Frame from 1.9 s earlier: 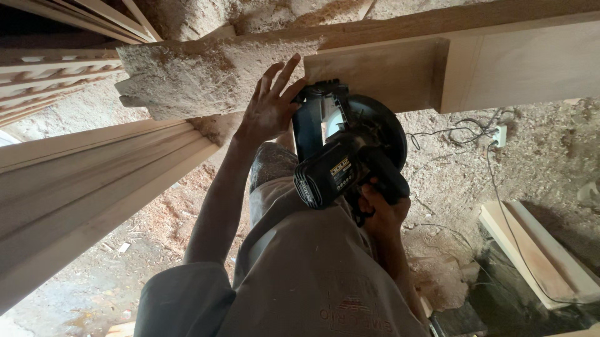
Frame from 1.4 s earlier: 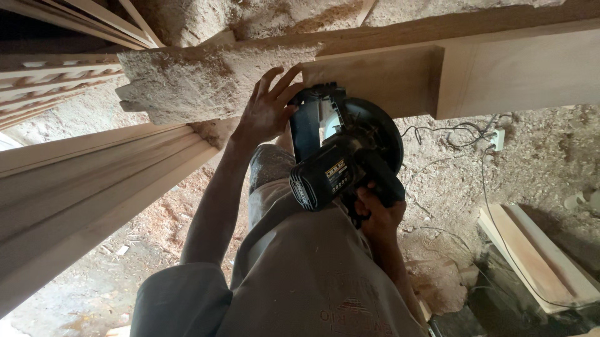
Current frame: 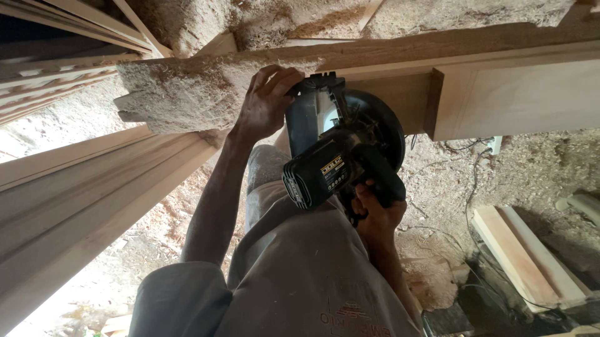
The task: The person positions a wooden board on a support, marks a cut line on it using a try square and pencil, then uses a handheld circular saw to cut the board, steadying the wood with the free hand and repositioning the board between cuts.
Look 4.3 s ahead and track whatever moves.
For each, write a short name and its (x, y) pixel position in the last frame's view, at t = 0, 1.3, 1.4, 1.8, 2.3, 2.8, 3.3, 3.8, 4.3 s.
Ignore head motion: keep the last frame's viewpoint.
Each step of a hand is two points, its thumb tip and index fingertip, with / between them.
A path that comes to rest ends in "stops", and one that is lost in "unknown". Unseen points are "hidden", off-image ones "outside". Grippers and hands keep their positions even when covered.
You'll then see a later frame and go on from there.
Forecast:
black handheld circular saw: (342, 145) (338, 114) (338, 112) (339, 93) (348, 73) (459, 181) (480, 169) stops
left hand: (291, 97)/(297, 81) (281, 65)/(289, 45) (281, 63)/(289, 42) (289, 31)/(291, 16) (286, 3)/outside (397, 128)/(416, 98) (416, 121)/(439, 95) stops
right hand: (359, 188)/(369, 182) (358, 159)/(368, 154) (358, 156)/(368, 151) (358, 135)/(366, 128) (362, 122)/(376, 113) (479, 222)/(492, 209) (499, 206)/(508, 197) (500, 213)/(510, 205) (506, 214)/(516, 201)

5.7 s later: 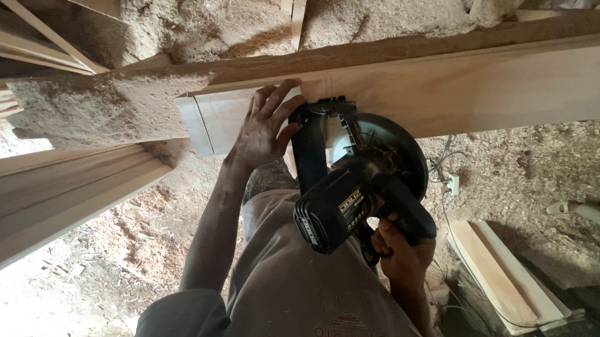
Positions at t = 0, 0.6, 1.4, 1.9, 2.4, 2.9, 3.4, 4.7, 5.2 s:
black handheld circular saw: (358, 176) (357, 165) (356, 148) (355, 141) (354, 126) (354, 121) (353, 106) (431, 231) (463, 254)
left hand: (299, 128)/(303, 98) (295, 115)/(301, 84) (291, 99)/(295, 59) (289, 89)/(292, 54) (287, 75)/(290, 42) (286, 69)/(287, 35) (282, 60)/(275, 19) (424, 240)/(483, 217) (444, 273)/(482, 270)
right hand: (384, 224)/(391, 218) (381, 215)/(391, 209) (383, 201)/(391, 192) (382, 193)/(391, 185) (382, 179)/(392, 170) (385, 176)/(392, 166) (385, 159)/(394, 141) (412, 261)/(417, 256) (432, 279)/(439, 265)

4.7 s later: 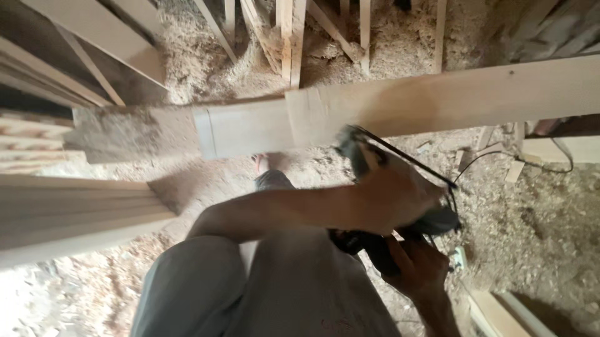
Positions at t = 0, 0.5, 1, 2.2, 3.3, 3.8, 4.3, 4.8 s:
black handheld circular saw: (398, 211) (455, 271) (492, 261) outside outside outside outside outside
left hand: (391, 216)/(436, 188) (439, 295)/(479, 290) (467, 269)/(508, 268) (541, 117)/(599, 70) outside outside outside outside
right hand: (389, 250)/(390, 239) (429, 304)/(432, 284) (447, 289)/(455, 264) (584, 206)/(588, 175) outside outside outside outside

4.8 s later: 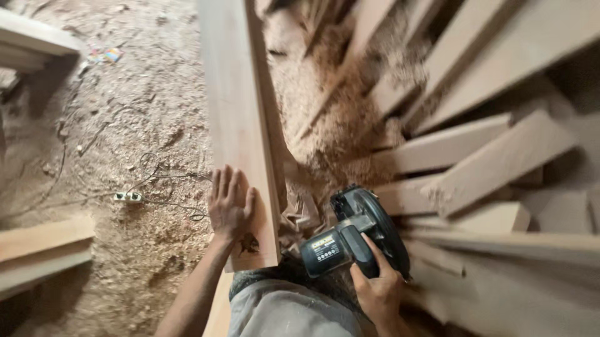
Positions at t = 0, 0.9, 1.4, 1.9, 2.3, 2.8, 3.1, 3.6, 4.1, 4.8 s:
black handheld circular saw: (358, 239) (323, 130) (324, 110) (345, 98) (345, 102) (296, 107) (277, 164) (271, 191) (270, 187) (273, 186)
left hand: (254, 189)/(236, 169) (244, 183)/(220, 168) (271, 229)/(219, 217) (265, 183)/(212, 173) (264, 178)/(212, 163) (220, 211)/(191, 216) (217, 221)/(201, 223) (257, 231)/(222, 221) (251, 224)/(226, 219) (257, 226)/(228, 219)
right hand: (356, 262)/(366, 235) (330, 150)/(338, 122) (333, 119)/(329, 94) (355, 108)/(349, 82) (357, 110)/(350, 85) (332, 123)/(310, 92) (319, 149)/(292, 138) (302, 169)/(290, 163) (292, 156)/(292, 153) (298, 160)/(291, 154)

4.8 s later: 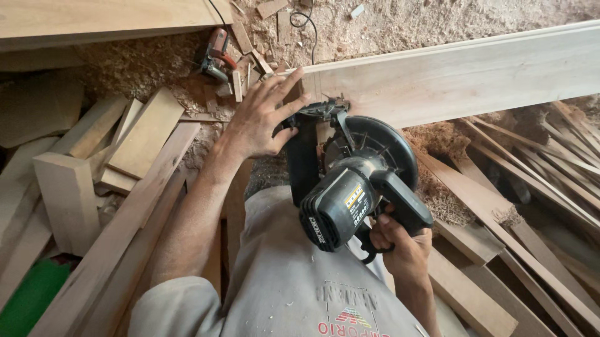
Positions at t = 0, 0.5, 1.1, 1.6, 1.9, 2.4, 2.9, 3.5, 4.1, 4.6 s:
black handheld circular saw: (352, 178) (352, 176) (352, 176) (351, 176) (350, 174) (348, 158) (346, 143) (345, 132) (343, 121) (339, 109)
left hand: (294, 134)/(306, 102) (291, 133)/(305, 100) (291, 133)/(304, 101) (288, 133)/(302, 103) (290, 132)/(303, 101) (286, 112)/(297, 73) (286, 100)/(284, 48) (285, 89)/(282, 49) (284, 82)/(272, 44) (282, 85)/(269, 58)
right hand: (385, 220)/(391, 211) (386, 221)/(393, 213) (385, 220)/(392, 207) (385, 219)/(391, 207) (386, 218)/(391, 208) (387, 205)/(394, 198) (389, 191)/(393, 179) (390, 181)/(393, 171) (386, 170)/(391, 158) (381, 151)/(386, 140)

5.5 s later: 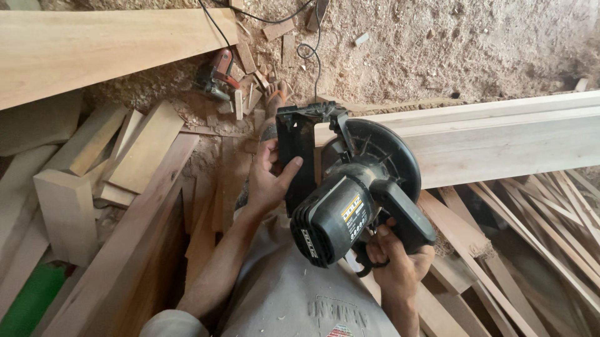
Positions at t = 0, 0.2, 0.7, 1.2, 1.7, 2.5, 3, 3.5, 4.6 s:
black handheld circular saw: (349, 184) (349, 176) (357, 125) (477, 273) (503, 322) (376, 252) (324, 237) (321, 232) (322, 231)
long pale wooden board with a dark knot: (455, 154) (455, 154) (455, 154) (474, 153) (537, 147) (486, 142) stops
left hand: (299, 161)/(285, 141) (298, 158)/(285, 138) (297, 156)/(288, 141) (316, 148)/(316, 122) (432, 154)/(411, 104) (265, 167)/(267, 153) (280, 190)/(291, 156) stops
right hand: (384, 232)/(390, 222) (385, 222)/(389, 209) (393, 168)/(401, 158) (459, 314)/(472, 307) outside (384, 298)/(396, 292) (344, 278)/(348, 268) (344, 273)/(349, 263) (345, 271)/(351, 262)

